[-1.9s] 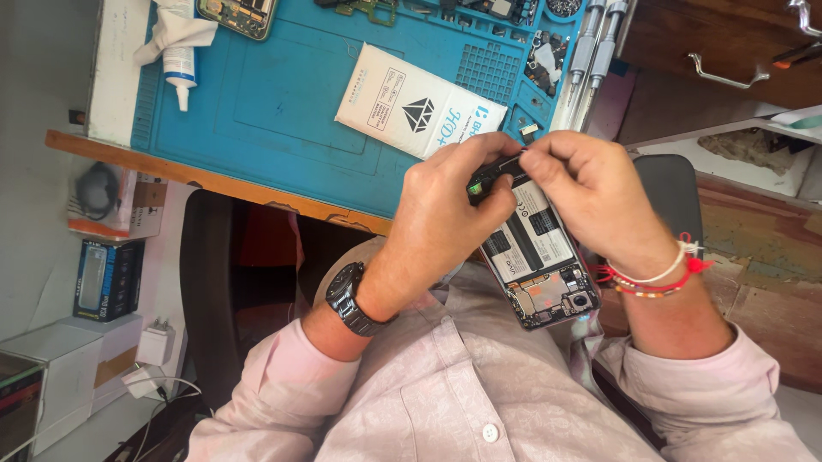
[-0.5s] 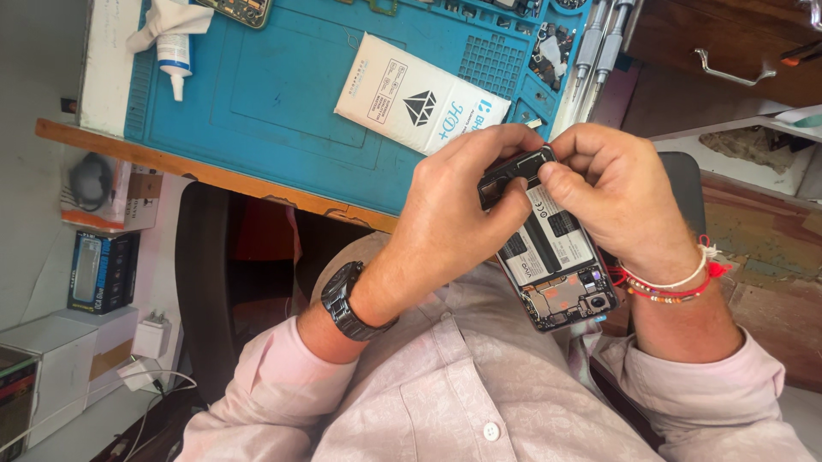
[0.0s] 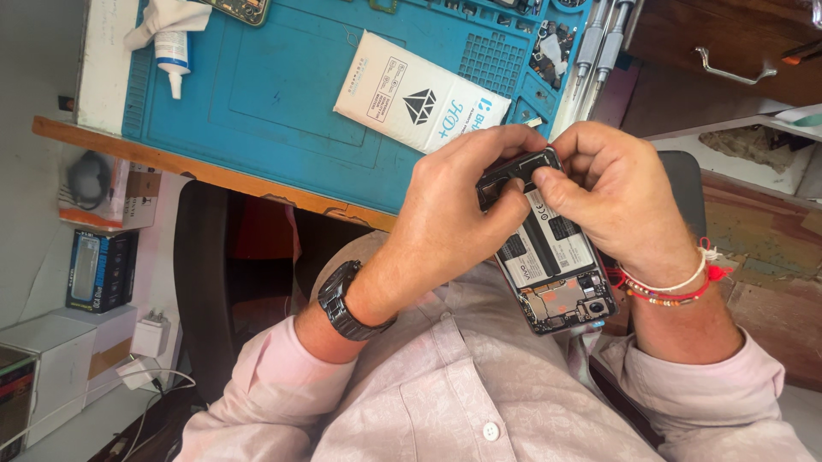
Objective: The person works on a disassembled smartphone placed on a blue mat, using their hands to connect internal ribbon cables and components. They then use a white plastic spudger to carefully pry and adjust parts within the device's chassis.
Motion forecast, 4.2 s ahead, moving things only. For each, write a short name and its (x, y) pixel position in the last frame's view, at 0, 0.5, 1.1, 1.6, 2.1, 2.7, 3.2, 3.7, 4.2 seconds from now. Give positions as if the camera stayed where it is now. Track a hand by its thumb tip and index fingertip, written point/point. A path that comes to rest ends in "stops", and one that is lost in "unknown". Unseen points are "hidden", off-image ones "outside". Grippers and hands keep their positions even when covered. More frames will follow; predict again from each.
right hand: (540, 176)/(542, 169) (536, 179)/(537, 164) (531, 180)/(535, 158) (529, 183)/(535, 157) (527, 180)/(536, 160) (525, 175)/(539, 153) (537, 176)/(527, 156) stops

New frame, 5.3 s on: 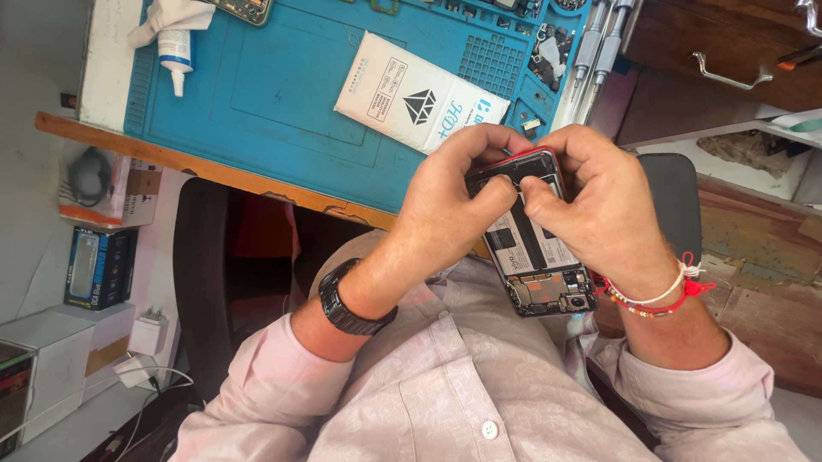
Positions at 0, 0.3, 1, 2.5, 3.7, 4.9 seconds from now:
opened red smartphone: (532, 234) (533, 234) (533, 234) (527, 224) (528, 220) (512, 200)
left hand: (508, 182)/(524, 148) (506, 182)/(523, 144) (505, 171)/(526, 144) (503, 167)/(528, 141) (508, 165)/(531, 136) (526, 175)/(533, 103)
right hand: (524, 186)/(528, 163) (524, 184)/(532, 162) (524, 179)/(524, 158) (533, 177)/(517, 156) (536, 175)/(525, 157) (536, 201)/(557, 142)

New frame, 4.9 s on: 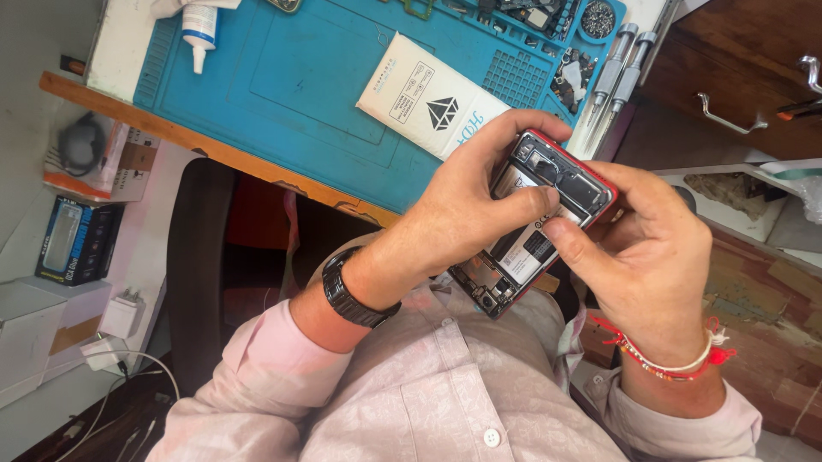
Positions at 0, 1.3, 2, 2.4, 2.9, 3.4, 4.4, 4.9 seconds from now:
opened red smartphone: (530, 223) (534, 221) (534, 221) (535, 224) (536, 231) (540, 231) stops
left hand: (548, 201)/(562, 133) (554, 205)/(563, 148) (551, 204)/(561, 153) (551, 208)/(561, 148) (539, 195)/(549, 150) (551, 201)/(548, 151) (551, 205)/(549, 154) (558, 206)/(555, 156)
right hand: (554, 227)/(580, 172) (547, 228)/(575, 174) (545, 230)/(570, 177) (556, 227)/(577, 175) (562, 220)/(571, 178) (570, 203)/(577, 191) (567, 209)/(578, 190) (572, 206)/(585, 191)

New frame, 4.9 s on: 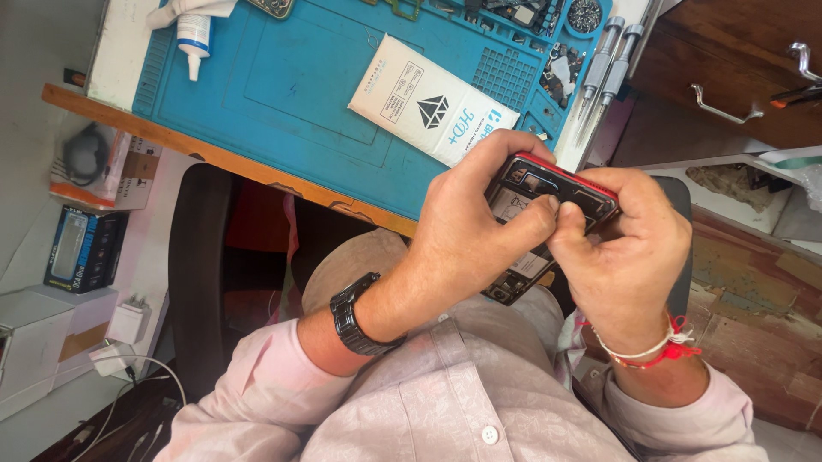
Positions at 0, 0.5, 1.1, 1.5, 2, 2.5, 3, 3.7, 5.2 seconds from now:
opened red smartphone: (538, 227) (540, 231) (531, 246) (525, 252) (521, 252) (505, 244) (498, 239) (498, 240) (504, 251)
left hand: (548, 201)/(544, 151) (552, 195)/(547, 152) (554, 183)/(563, 160) (549, 181)/(553, 160) (567, 170)/(552, 152) (509, 164)/(520, 143) (507, 157)/(518, 136) (524, 170)/(524, 145) (522, 173)/(519, 149)
right hand: (564, 200)/(577, 186) (568, 194)/(584, 191) (567, 187)/(593, 164) (560, 193)/(583, 163) (553, 193)/(571, 162) (546, 184)/(539, 160) (544, 181)/(547, 169) (548, 187)/(549, 173) (590, 196)/(565, 158)

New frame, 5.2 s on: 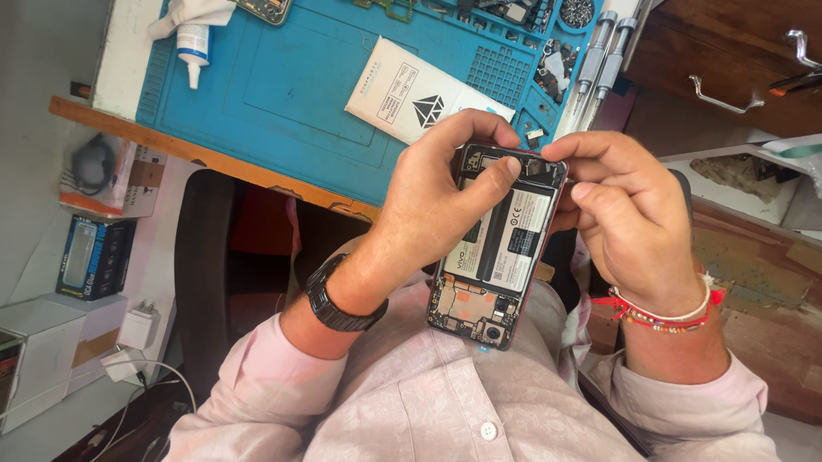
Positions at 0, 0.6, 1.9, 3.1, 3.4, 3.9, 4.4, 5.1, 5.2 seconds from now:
opened red smartphone: (497, 244) (503, 248) (464, 118) (465, 114) (465, 114) (465, 116) (467, 119) (458, 129) (458, 129)
silver metal tweezers: (572, 115) (572, 115) (613, 135) (467, 136) (467, 137) (452, 159) (453, 159) (466, 87) (458, 87)
left hand: (511, 165)/(508, 141) (519, 169)/(516, 142) (400, 118)/(399, 92) (397, 109)/(398, 89) (399, 110)/(398, 89) (402, 112)/(397, 92) (404, 114)/(399, 95) stops
right hand: (582, 185)/(555, 148) (575, 188)/(560, 154) (618, 165)/(615, 169) (430, 128)/(425, 109) (430, 130)/(425, 111) (432, 145)/(415, 121) (433, 147)/(419, 118) (426, 109)/(444, 69) (418, 111)/(436, 74)

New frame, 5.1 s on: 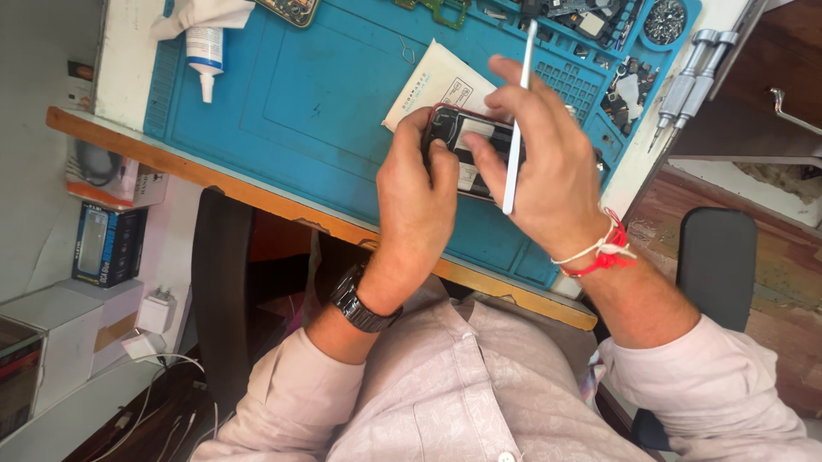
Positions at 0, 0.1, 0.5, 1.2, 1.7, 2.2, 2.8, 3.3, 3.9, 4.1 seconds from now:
silver metal tweezers: (520, 119) (510, 116) (512, 118) (513, 124) (517, 126) (518, 124) (529, 126) (528, 124) (530, 130) (532, 134)
left hand: (437, 142)/(432, 111) (440, 142)/(434, 112) (448, 142)/(438, 114) (451, 138)/(441, 117) (454, 137)/(441, 123) (461, 135)/(443, 127) (466, 138)/(448, 132) (467, 141)/(451, 125) stops
right hand: (470, 139)/(497, 99) (460, 138)/(487, 103) (461, 134)/(490, 104) (462, 126)/(500, 117) (469, 124)/(504, 120) (474, 123)/(506, 121) (482, 132)/(514, 123) (483, 135)/(512, 121) (489, 128)/(515, 133) (488, 130)/(515, 137)

